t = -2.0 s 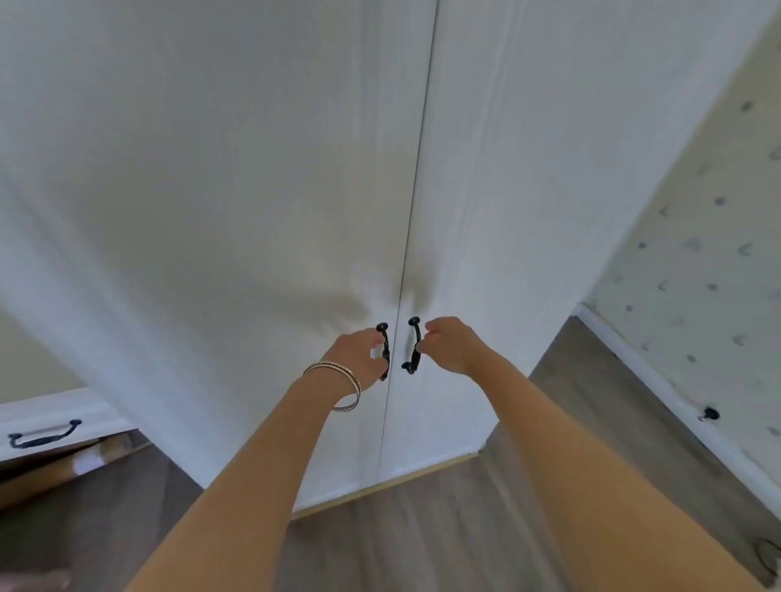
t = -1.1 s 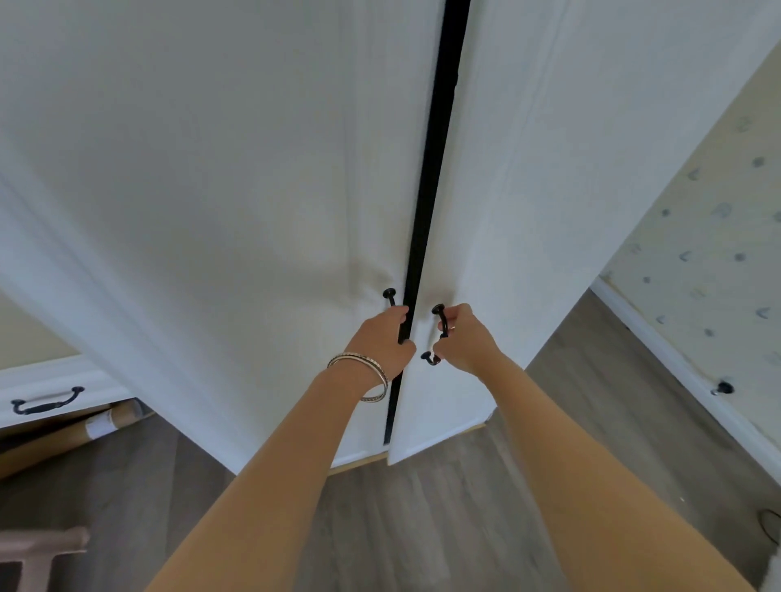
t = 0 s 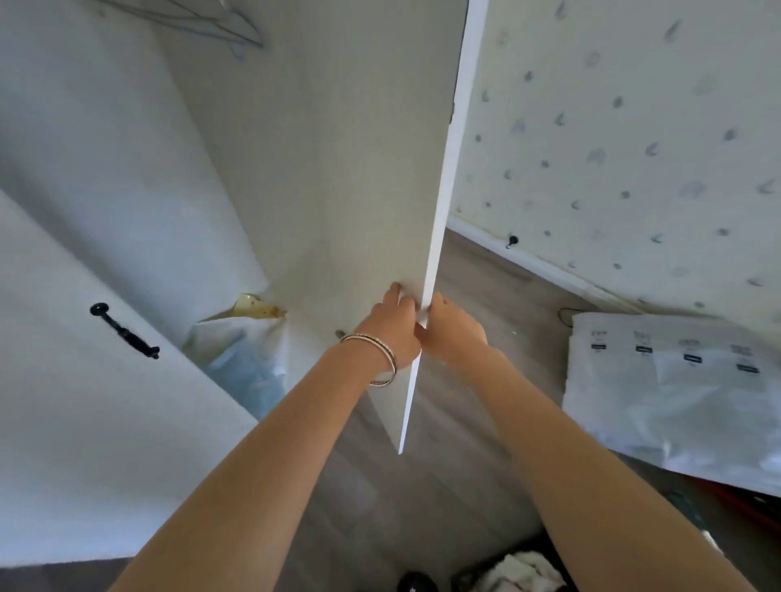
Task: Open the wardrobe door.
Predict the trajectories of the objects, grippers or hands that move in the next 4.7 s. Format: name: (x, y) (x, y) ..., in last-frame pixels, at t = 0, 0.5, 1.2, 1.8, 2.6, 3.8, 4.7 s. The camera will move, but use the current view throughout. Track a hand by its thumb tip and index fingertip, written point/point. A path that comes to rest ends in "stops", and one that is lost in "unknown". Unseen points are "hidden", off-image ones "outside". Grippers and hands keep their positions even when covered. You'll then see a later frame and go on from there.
white wardrobe door: (390, 207) (411, 191) (439, 173) stops
white wardrobe door: (85, 415) (85, 415) (85, 415) (85, 415) outside hidden outside
left hand: (398, 335)/(408, 307) (473, 289)/(485, 251) (348, 270)/(355, 264) (73, 329)/(91, 318) (126, 390)/(143, 386) outside outside
right hand: (413, 318)/(425, 305) (488, 269)/(492, 258) (448, 299)/(448, 307) (61, 250)/(56, 210) (87, 276)/(72, 279) unknown

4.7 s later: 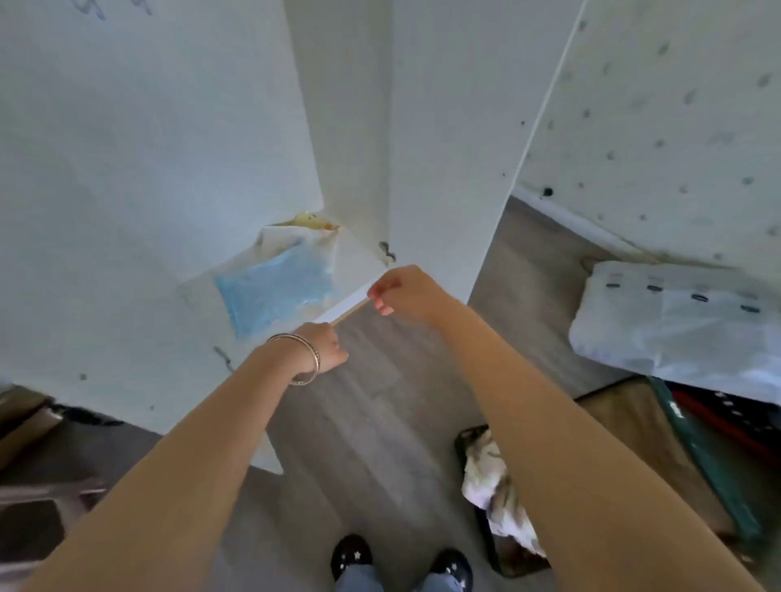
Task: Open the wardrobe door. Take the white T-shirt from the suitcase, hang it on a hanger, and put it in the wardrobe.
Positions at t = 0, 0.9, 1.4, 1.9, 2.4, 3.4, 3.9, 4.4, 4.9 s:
white T-shirt: hidden (629, 487) (629, 487) (610, 506) (627, 505) (773, 449) outside outside (516, 95)
left hand: (344, 353)/(330, 367) (572, 431)/(573, 433) (573, 470)/(582, 465) (553, 484)/(567, 481) (553, 488)/(556, 478) (717, 433)/(744, 406) outside outside outside
right hand: (387, 306)/(372, 304) (643, 493)/(636, 485) (608, 502)/(612, 500) (579, 504)/(597, 494) (631, 520)/(621, 523) outside outside outside outside

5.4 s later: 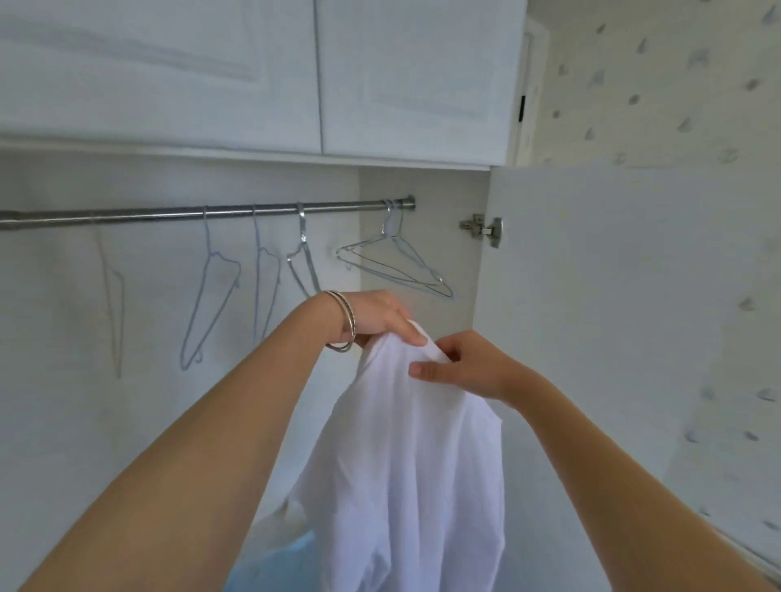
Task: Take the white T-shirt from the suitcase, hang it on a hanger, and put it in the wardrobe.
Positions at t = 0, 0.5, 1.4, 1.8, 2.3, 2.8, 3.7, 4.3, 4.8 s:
white T-shirt: (409, 470) (308, 394) (303, 320) (301, 346) (286, 377) (281, 364) (269, 373) (263, 387) (278, 374)
silver metal hanger: (303, 256) (303, 256) (302, 269) (346, 264) (378, 281) (318, 270) (296, 265) (268, 271) (266, 262)
left hand: (423, 350)/(418, 353) (320, 291)/(319, 287) (298, 277)/(290, 275) (298, 284)/(285, 291) (291, 300)/(286, 304) (310, 259)/(310, 263) (296, 238)/(281, 251) (261, 254)/(261, 262) (260, 250)/(264, 260)
right hand: (403, 368)/(430, 378) (337, 321)/(325, 317) (296, 245)/(302, 227) (334, 235)/(333, 241) (367, 237)/(371, 256) (293, 241)/(313, 265) (319, 314)/(311, 316) (357, 324)/(348, 329) (378, 288)/(373, 284)

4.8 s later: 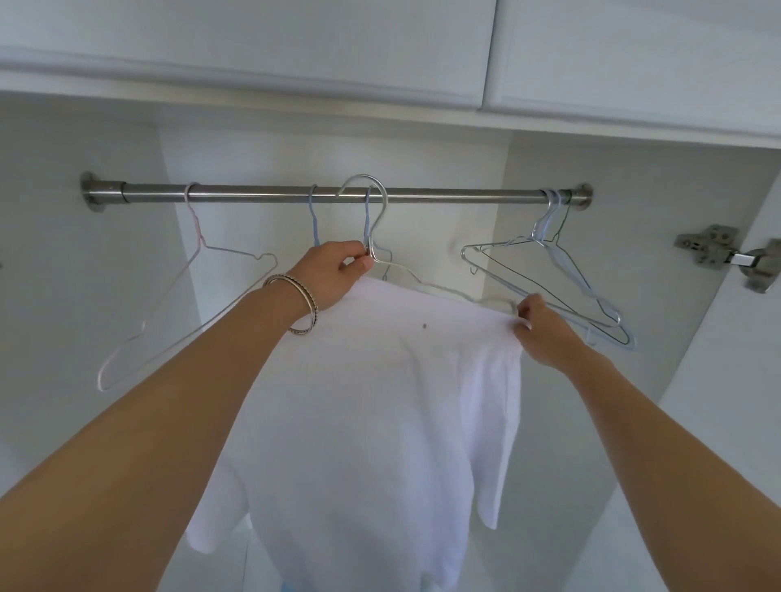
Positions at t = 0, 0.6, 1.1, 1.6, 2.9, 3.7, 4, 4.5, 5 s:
white T-shirt: (366, 427) (388, 435) (437, 459) (510, 468) (458, 445) (446, 387) (443, 399) (419, 418) (419, 418)
silver metal hanger: (373, 275) (413, 270) (495, 309) (520, 317) (451, 294) (432, 223) (430, 236) (429, 250) hidden
left hand: (368, 256)/(372, 271) (407, 261)/(402, 273) (460, 326)/(441, 331) (436, 367)/(430, 349) (452, 326)/(450, 307) (455, 300)/(455, 267) (448, 312)/(451, 288) (486, 349)/(485, 353) outside
right hand: (525, 324)/(518, 317) (438, 286)/(433, 263) (527, 333)/(549, 343) (562, 330)/(580, 336) (480, 330)/(470, 331) (456, 255)/(450, 246) (454, 274)/(447, 263) (487, 349)/(480, 349) outside

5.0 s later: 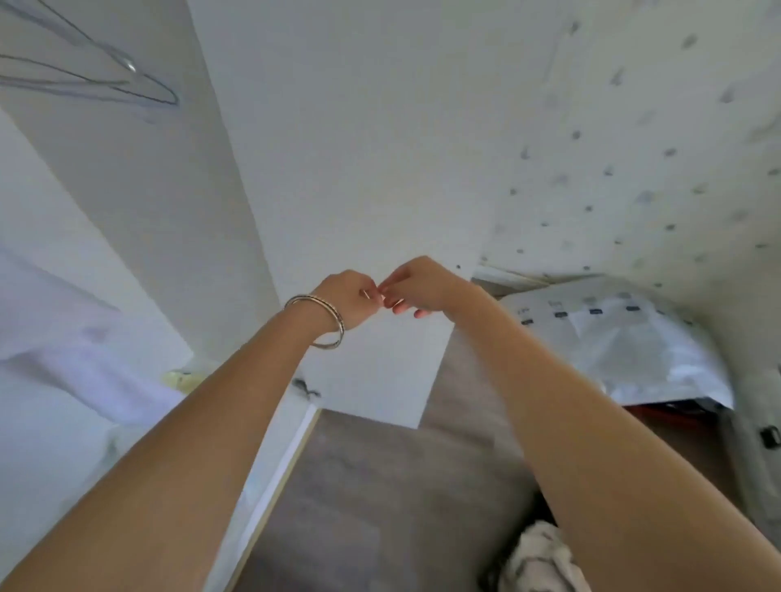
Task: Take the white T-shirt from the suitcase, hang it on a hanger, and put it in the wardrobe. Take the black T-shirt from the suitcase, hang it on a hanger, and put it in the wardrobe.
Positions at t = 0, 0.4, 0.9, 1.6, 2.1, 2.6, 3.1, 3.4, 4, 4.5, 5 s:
black T-shirt with blue piping: hidden (608, 563) (608, 563) (608, 563) (608, 563) (612, 567) (626, 556) (674, 574) (767, 538) outside (674, 368)
left hand: (379, 299)/(381, 304) (597, 455)/(595, 462) outside (592, 586)/(594, 584) outside (588, 587)/(595, 584) (622, 585)/(633, 579) (647, 568)/(656, 565) (750, 527)/(744, 489) outside (689, 248)/(683, 255)
right hand: (389, 294)/(378, 300) (621, 457)/(613, 456) outside outside/(610, 585) outside (600, 585)/(589, 579) outside/(658, 585) outside/(747, 586) outside outside outside

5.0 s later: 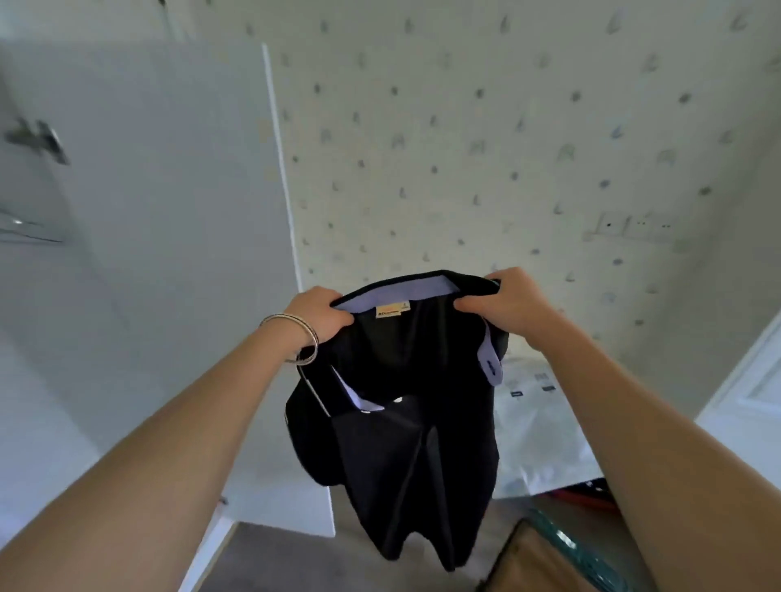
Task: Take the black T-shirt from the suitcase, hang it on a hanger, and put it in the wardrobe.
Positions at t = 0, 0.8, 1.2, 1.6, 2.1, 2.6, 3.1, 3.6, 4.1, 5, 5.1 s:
black T-shirt with blue piping: (409, 415) outside outside outside outside outside outside outside outside outside outside
left hand: (349, 318)/(345, 322) outside outside outside outside outside outside outside outside outside outside
right hand: (457, 306)/(483, 311) outside outside outside outside outside outside outside outside outside outside

